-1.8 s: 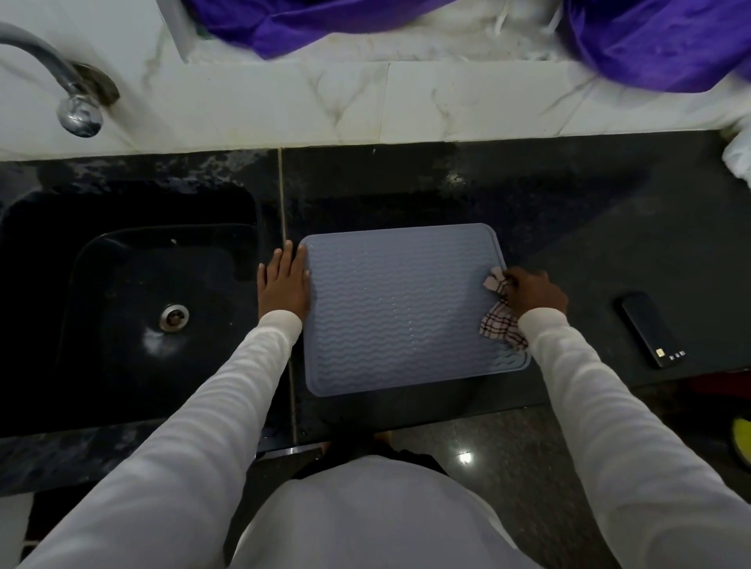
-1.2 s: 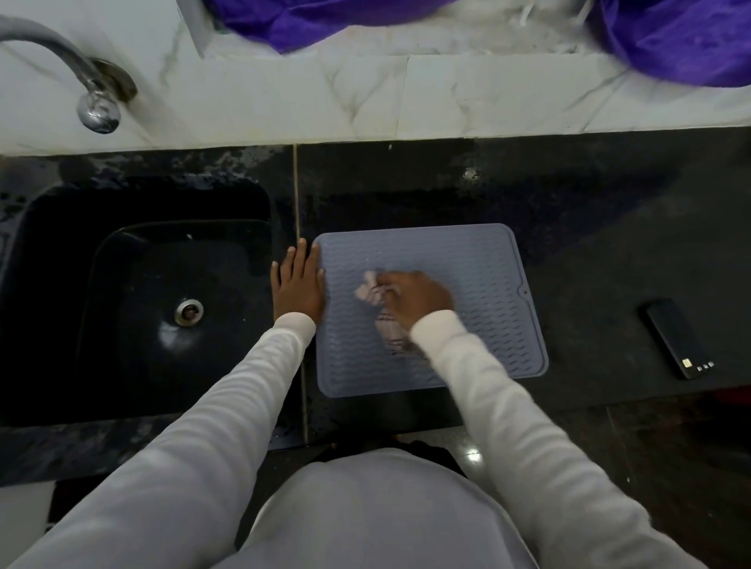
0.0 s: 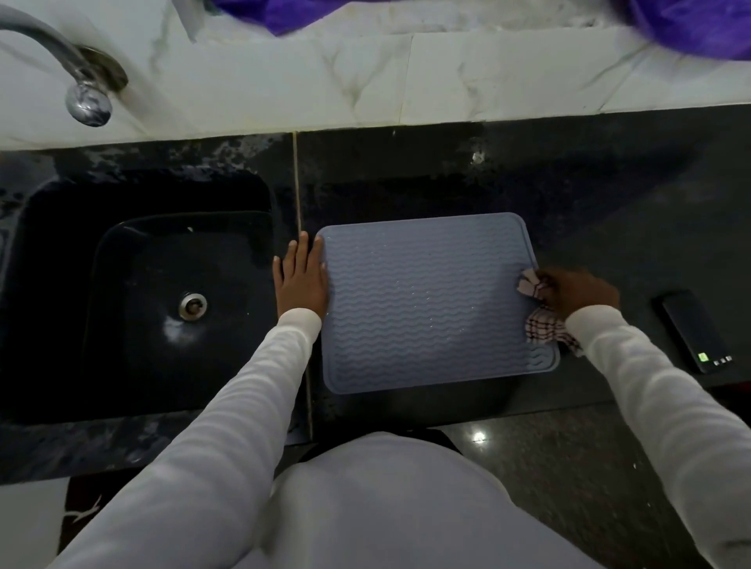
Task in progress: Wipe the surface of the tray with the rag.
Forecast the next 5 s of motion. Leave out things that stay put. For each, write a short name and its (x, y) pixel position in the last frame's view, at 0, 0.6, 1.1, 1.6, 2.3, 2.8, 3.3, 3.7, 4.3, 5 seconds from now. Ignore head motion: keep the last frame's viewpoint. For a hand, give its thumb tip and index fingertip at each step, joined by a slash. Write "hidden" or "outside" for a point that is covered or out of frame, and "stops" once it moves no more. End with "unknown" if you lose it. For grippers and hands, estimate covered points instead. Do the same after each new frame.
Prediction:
checkered rag: (542, 309) (395, 320) (420, 326) (527, 319) (367, 315) (486, 312) (520, 299) (357, 328) (465, 324) (489, 309)
left hand: (320, 264)/(314, 238) (321, 264)/(314, 238) (320, 264)/(314, 237) (321, 265)/(315, 239) (322, 265)/(315, 239) (322, 264)/(315, 239) (322, 264)/(315, 238) (340, 293)/(322, 256) (329, 284)/(323, 257) (327, 282)/(323, 258)
right hand: (534, 286)/(536, 273) (393, 312)/(383, 291) (413, 308)/(410, 293) (517, 294)/(519, 282) (371, 308)/(366, 292) (472, 291)/(475, 282) (522, 283)/(523, 277) (354, 315)/(351, 300) (461, 311)/(454, 292) (491, 298)/(487, 283)

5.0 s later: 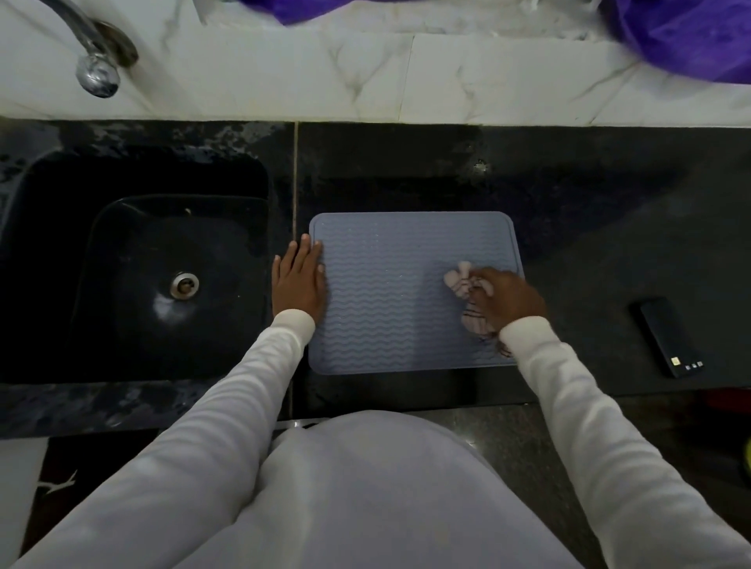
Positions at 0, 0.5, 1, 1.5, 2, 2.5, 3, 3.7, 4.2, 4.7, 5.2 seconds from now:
checkered rag: (472, 300) (331, 304) (449, 306) (490, 304) (352, 334) (473, 333) (522, 335) (364, 322) (490, 324) (520, 321) (410, 302)
right hand: (474, 289)/(472, 276) (346, 305)/(338, 283) (444, 298)/(442, 279) (488, 292)/(491, 285) (346, 325)/(346, 306) (467, 319)/(465, 304) (516, 309)/(523, 303) (361, 302)/(361, 294) (483, 304)/(486, 293) (515, 293)/(523, 291) (413, 290)/(410, 279)

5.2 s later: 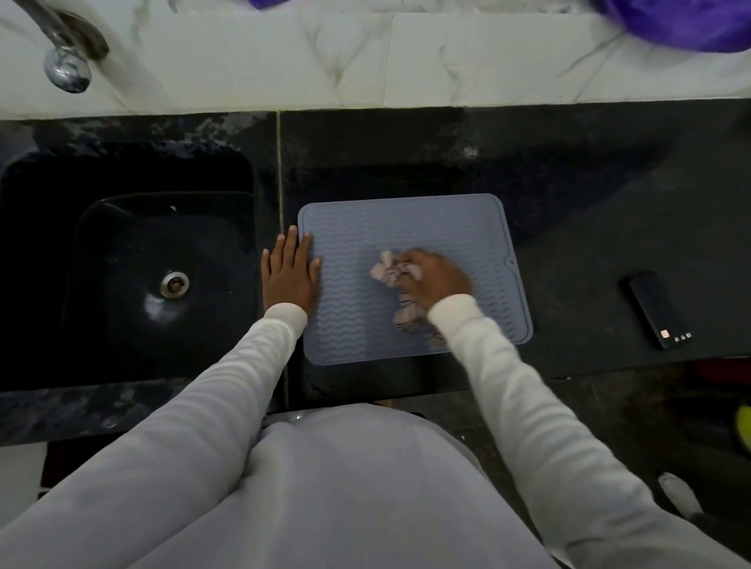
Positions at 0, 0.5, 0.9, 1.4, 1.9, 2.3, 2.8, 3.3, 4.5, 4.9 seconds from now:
checkered rag: (401, 289) (420, 297) (515, 294) (451, 294) (363, 313) (465, 307) (486, 297) (336, 317) (497, 304) (307, 299)
right hand: (403, 276)/(400, 265) (415, 283)/(415, 269) (506, 276)/(509, 265) (455, 280)/(449, 269) (369, 303)/(357, 285) (470, 293)/(469, 277) (485, 281)/(487, 272) (333, 304)/(330, 295) (496, 289)/(496, 281) (324, 320)/(320, 304)

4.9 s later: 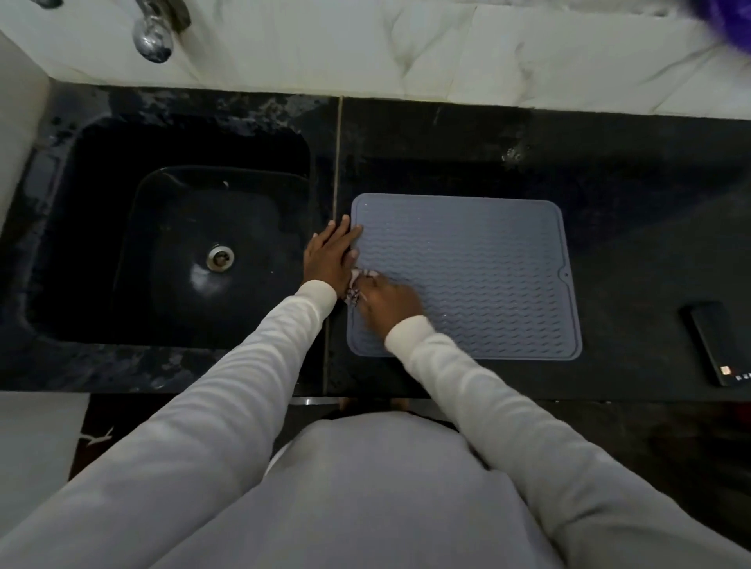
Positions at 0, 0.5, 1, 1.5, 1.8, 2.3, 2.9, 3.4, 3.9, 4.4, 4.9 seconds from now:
checkered rag: (354, 289) (364, 352) (394, 313) (516, 319) (524, 304) (411, 299) (541, 306) (381, 298) (489, 309) (558, 318) (385, 323)
left hand: (351, 250)/(357, 226) (352, 249)/(359, 227) (363, 253)/(357, 227) stops
right hand: (369, 312)/(366, 295) (377, 354)/(363, 337) (399, 320)/(390, 292) (522, 311)/(525, 290) (532, 298)/(540, 284) (423, 333)/(423, 305) (552, 308)/(565, 293) (401, 334)/(398, 313) (499, 325)/(506, 301) (559, 327)/(572, 295) (400, 344)/(397, 322)

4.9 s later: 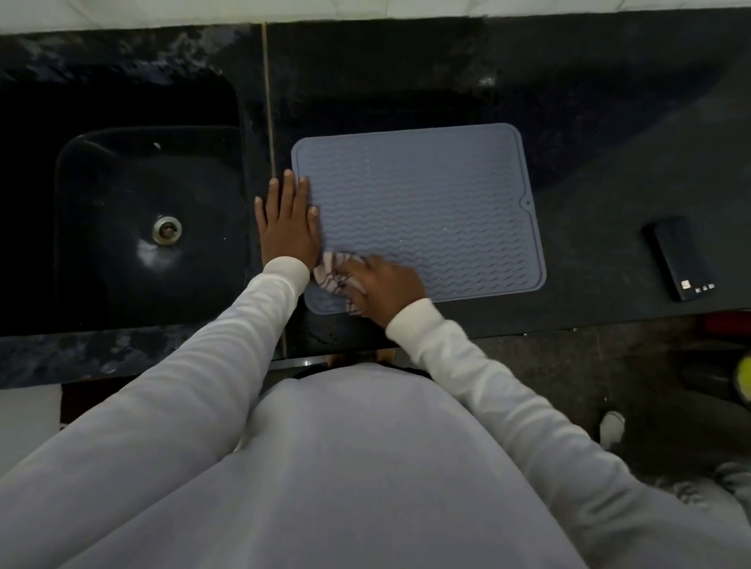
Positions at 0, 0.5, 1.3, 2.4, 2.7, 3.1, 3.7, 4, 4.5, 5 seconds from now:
checkered rag: (339, 277) (443, 273) (427, 252) (522, 245) (450, 246) (358, 293) (518, 270) (462, 243) (309, 179) (444, 199)
right hand: (357, 297)/(351, 275) (450, 287)/(449, 262) (436, 260)/(428, 235) (527, 245)/(535, 216) (451, 263)/(452, 229) (371, 301)/(368, 288) (520, 277)/(532, 256) (468, 253)/(473, 237) (334, 199)/(314, 166) (465, 193)/(449, 162)

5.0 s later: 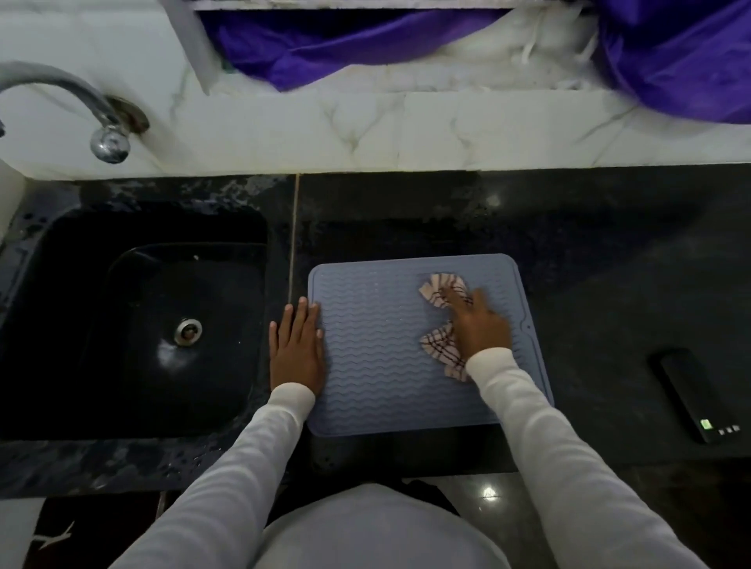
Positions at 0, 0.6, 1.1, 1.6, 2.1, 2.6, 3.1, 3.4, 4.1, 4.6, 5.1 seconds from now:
checkered rag: (445, 321) (358, 268) (359, 278) (488, 290) (363, 293) (433, 330) (501, 328) (362, 318) (424, 360) (455, 359) (491, 357)
left hand: (316, 331)/(311, 303) (321, 325)/(314, 301) (318, 308)/(313, 281) (316, 310)/(312, 282) (318, 308)/(312, 280) (318, 308)/(313, 280) (319, 308)/(312, 281) (327, 308)/(315, 282) stops
right hand: (464, 318)/(449, 289) (366, 284)/(363, 268) (371, 288)/(362, 265) (501, 278)/(503, 260) (371, 304)/(368, 285) (450, 342)/(440, 314) (514, 312)/(513, 289) (372, 332)/(370, 308) (433, 362)/(433, 339) (464, 341)/(466, 319) (503, 334)/(508, 309)

